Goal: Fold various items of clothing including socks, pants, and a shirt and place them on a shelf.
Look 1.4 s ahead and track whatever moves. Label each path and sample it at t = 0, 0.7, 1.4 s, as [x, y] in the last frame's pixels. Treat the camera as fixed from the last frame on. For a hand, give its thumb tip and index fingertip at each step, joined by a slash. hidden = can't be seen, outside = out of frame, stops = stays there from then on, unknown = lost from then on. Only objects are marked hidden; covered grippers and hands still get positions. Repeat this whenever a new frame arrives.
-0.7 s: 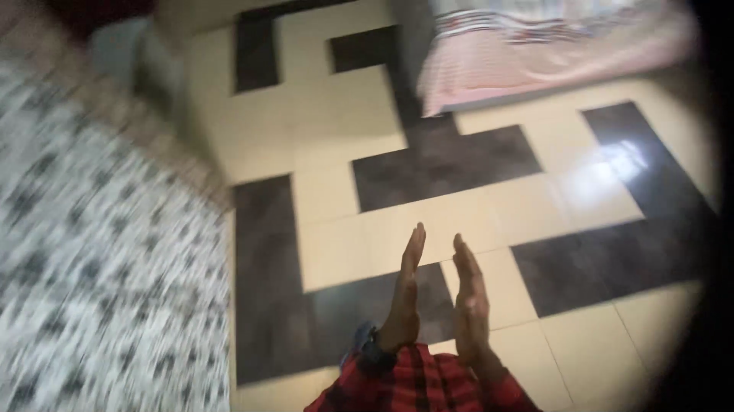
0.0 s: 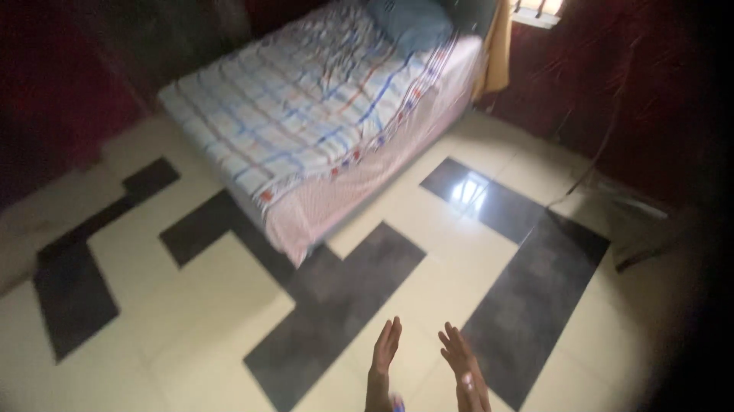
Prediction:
left hand: [380, 364]/[388, 320] [403, 204]/[410, 196] [423, 71]/[422, 71]
right hand: [465, 364]/[457, 329] [475, 183]/[471, 176] [475, 72]/[467, 80]

